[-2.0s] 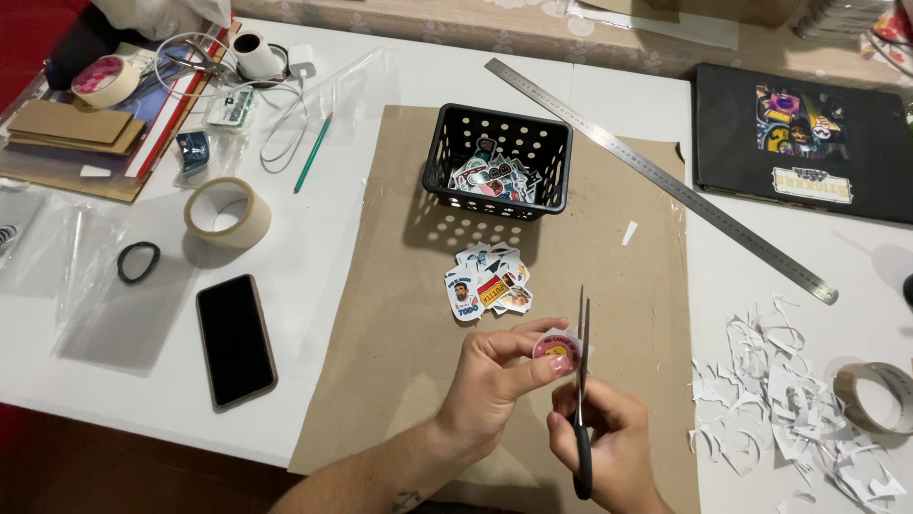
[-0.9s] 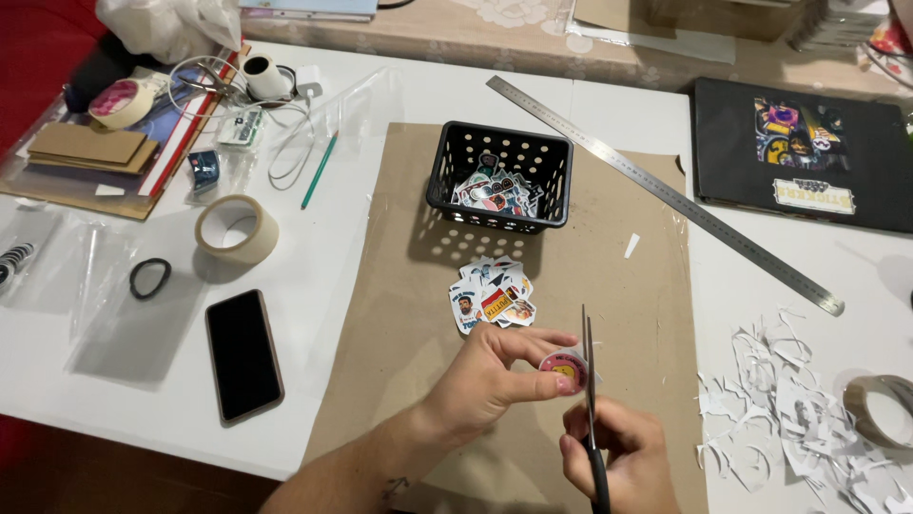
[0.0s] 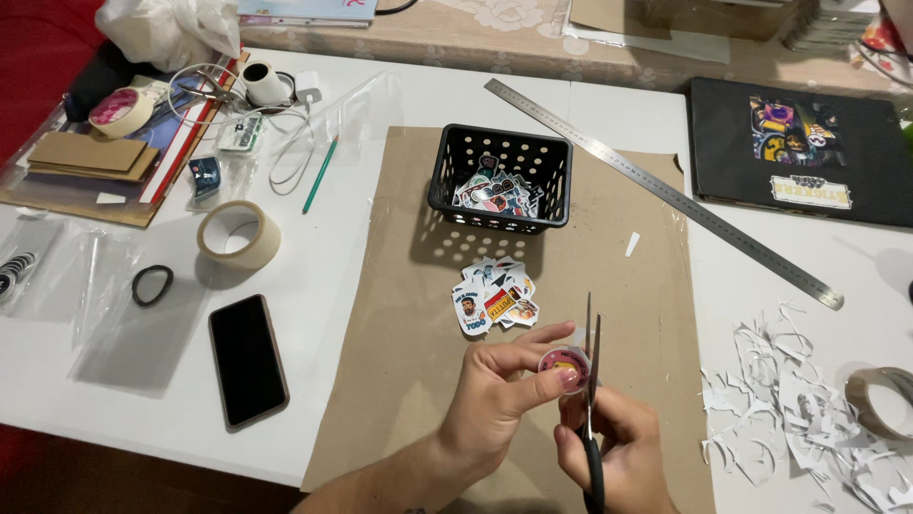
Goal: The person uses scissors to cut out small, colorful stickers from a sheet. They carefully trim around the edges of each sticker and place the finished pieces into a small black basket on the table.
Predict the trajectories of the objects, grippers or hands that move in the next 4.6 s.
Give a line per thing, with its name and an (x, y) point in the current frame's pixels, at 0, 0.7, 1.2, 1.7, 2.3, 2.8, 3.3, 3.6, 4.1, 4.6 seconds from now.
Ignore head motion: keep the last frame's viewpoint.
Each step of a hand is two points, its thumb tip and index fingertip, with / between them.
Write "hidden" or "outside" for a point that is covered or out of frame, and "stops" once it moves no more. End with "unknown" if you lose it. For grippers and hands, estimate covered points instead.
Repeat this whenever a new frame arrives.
black-handled scissors: (589, 414) (594, 421) (592, 417) (595, 420) (595, 417) (590, 419) (593, 423) (595, 426) (609, 430) (612, 431)
round pink sticker: (564, 370) (566, 373) (568, 379) (568, 378) (570, 369) (565, 376) (567, 377) (567, 380) (581, 382) (587, 376)
left hand: (575, 377)/(573, 376) (577, 385)/(575, 378) (578, 384)/(581, 389) (579, 385)/(578, 380) (577, 371)/(580, 368) (575, 379)/(580, 373) (580, 385)/(575, 381) (583, 388)/(578, 381) (598, 390)/(591, 390) (603, 390)/(599, 383)
right hand: (559, 429)/(576, 434) (561, 437)/(579, 443) (557, 431)/(572, 436) (563, 439)/(579, 444) (564, 437)/(580, 444) (559, 431)/(567, 427) (566, 444)/(578, 447) (569, 448)/(580, 452) (581, 454)/(594, 461) (587, 453)/(598, 460)

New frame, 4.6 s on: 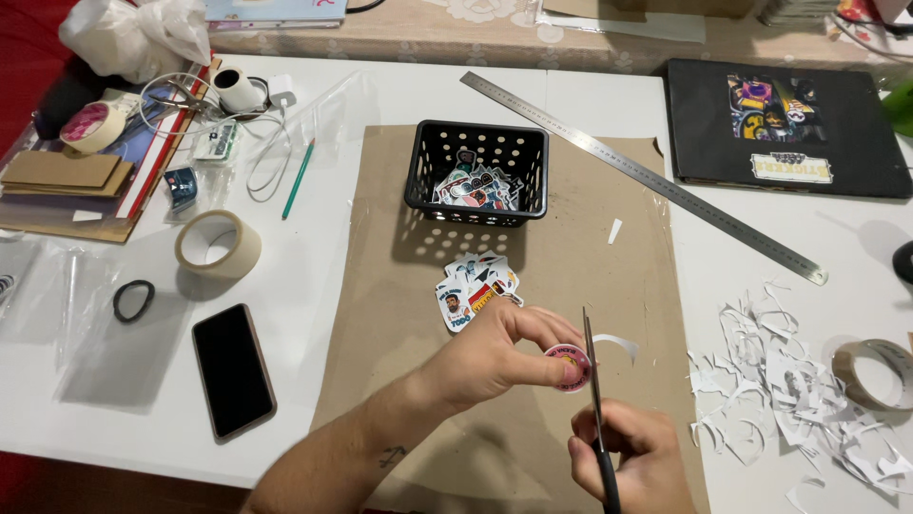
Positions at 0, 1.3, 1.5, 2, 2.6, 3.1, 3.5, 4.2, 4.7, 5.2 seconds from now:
black-handled scissors: (598, 420) (792, 407) (808, 409) (610, 397) (527, 311) (538, 314) (559, 301) (598, 310) (578, 376) (561, 386)
round pink sticker: (566, 367) hidden hidden (471, 203) stops
bearded man TODO sticker: (454, 307) (454, 307) (454, 307) (455, 307) (471, 322) (496, 307) (504, 340) (513, 334) (511, 329) (519, 343)
left hand: (582, 381)/(577, 374) (471, 212)/(469, 192) (470, 204)/(468, 188) (467, 300)/(446, 284) (466, 320)/(463, 310) (486, 291)/(486, 293) (515, 355)/(514, 337) (536, 329)/(532, 329) (534, 324)/(528, 327) (543, 338)/(535, 347)
right hand: (574, 444)/(585, 449) (750, 411)/(751, 427) (788, 410)/(792, 372) (585, 421)/(582, 382) (493, 335)/(511, 329) (503, 335)/(521, 331) (522, 316)/(542, 316) (553, 320)/(576, 330) (538, 395)/(558, 394) (523, 400)/(543, 409)

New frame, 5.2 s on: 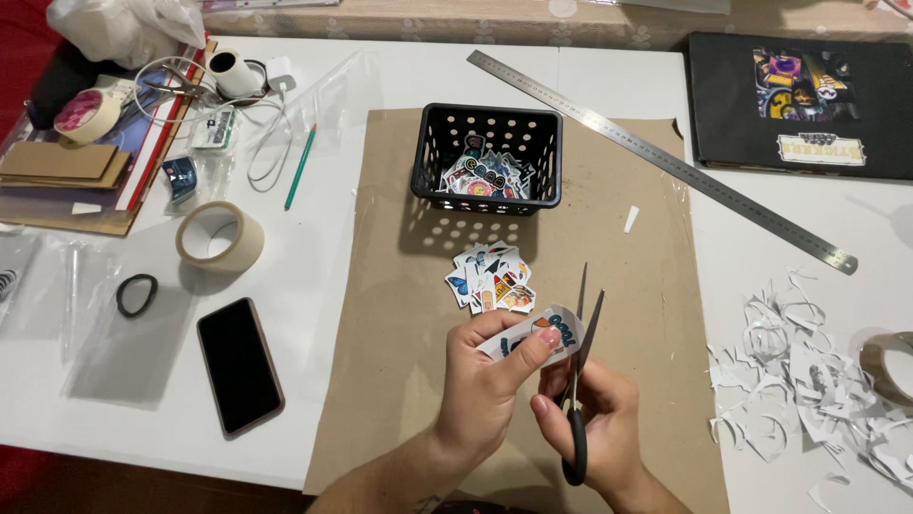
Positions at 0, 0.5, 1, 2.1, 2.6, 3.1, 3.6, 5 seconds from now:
black-handled scissors: (573, 381) (573, 382) (572, 385) (571, 394) (575, 401) (584, 409) (592, 416) (606, 405)
bearded man TODO sticker: (531, 338) (532, 338) (531, 339) (528, 345) (529, 349) (536, 361) (543, 372) (562, 362)
left hand: (555, 331)/(546, 341) (555, 333)/(548, 340) (556, 336)/(549, 344) (555, 341)/(544, 349) (557, 349)/(553, 343) (570, 363)/(564, 364) (580, 382)/(573, 375) (599, 375)/(593, 386)
right hand: (534, 396)/(555, 404) (532, 397)/(552, 403) (532, 400)/(552, 405) (535, 411)/(558, 419) (544, 424)/(561, 427) (552, 430)/(570, 434) (564, 439)/(579, 444) (569, 420)/(568, 389)

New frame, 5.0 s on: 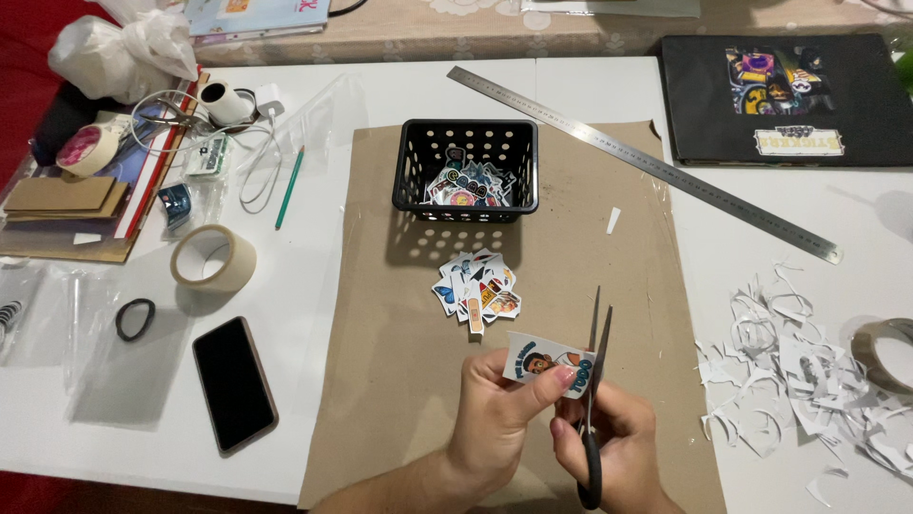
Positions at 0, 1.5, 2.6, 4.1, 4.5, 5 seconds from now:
bearded man TODO sticker: (548, 364) (545, 338) (549, 346) (558, 350) (557, 353) (558, 358)
left hand: (573, 373)/(567, 384) (561, 350)/(558, 350) (565, 360)/(550, 367) (559, 358)/(560, 357) (559, 362)/(548, 364) (558, 366)/(547, 367)
right hand: (553, 421)/(552, 389) (558, 429)/(574, 437) (559, 433)/(572, 439) (561, 434)/(575, 437) (564, 441)/(581, 447) (554, 435)/(576, 439)

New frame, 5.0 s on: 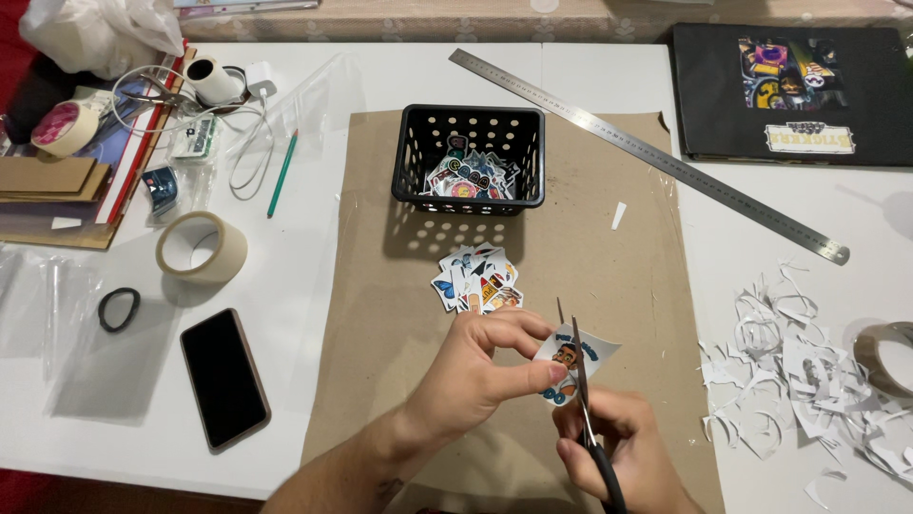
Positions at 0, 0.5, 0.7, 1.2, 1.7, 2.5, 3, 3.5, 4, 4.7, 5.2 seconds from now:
black-handled scissors: (586, 414) (592, 410) (594, 408) (590, 411) (587, 405) (587, 396) (595, 397) (591, 405) (593, 399) (583, 401) (583, 393)
bearded man TODO sticker: (566, 363) (572, 364) (573, 366) (571, 372) (572, 372) (577, 374) (578, 382) (557, 376) (561, 355) (543, 358) (547, 352)
left hand: (566, 372)/(555, 372) (573, 373)/(567, 377) (575, 377)/(571, 385) (573, 346)/(571, 346) (571, 345)/(570, 342) (565, 349)/(562, 348) (572, 355)/(568, 353) (572, 341)/(571, 338) (568, 349)/(580, 339) (569, 356)/(553, 403) (570, 351)/(552, 391)
right hand: (558, 440)/(581, 444) (556, 432)/(578, 438) (556, 429)/(573, 435) (558, 431)/(574, 440) (553, 422)/(568, 429) (553, 413)/(563, 424) (562, 417)/(585, 431) (560, 426)/(577, 436) (556, 419)/(578, 431) (545, 416)/(564, 428) (546, 407)/(565, 419)

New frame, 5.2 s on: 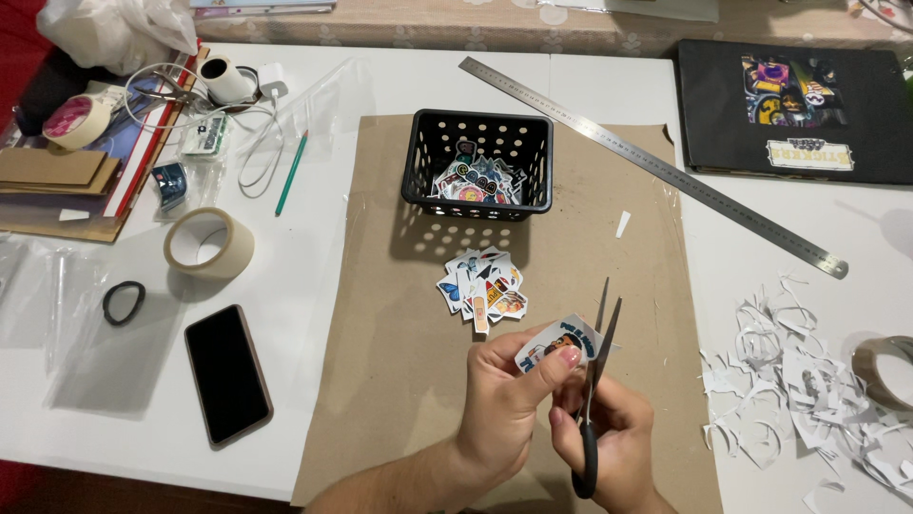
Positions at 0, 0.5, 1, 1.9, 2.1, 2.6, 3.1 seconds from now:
black-handled scissors: (588, 394) (594, 401) (598, 400) (608, 410) stops
left hand: (579, 349)/(561, 388) (578, 350)/(580, 351) (585, 364)/(583, 361) (589, 369)/(591, 351) (589, 351)/(596, 338) (592, 360)/(598, 345) (595, 360)/(600, 348)
right hand: (551, 407)/(570, 419) (557, 420)/(577, 426) (562, 415)/(583, 425) (576, 430)/(591, 438) (570, 421)/(586, 432) (569, 418)/(586, 426) (574, 424)/(589, 430)

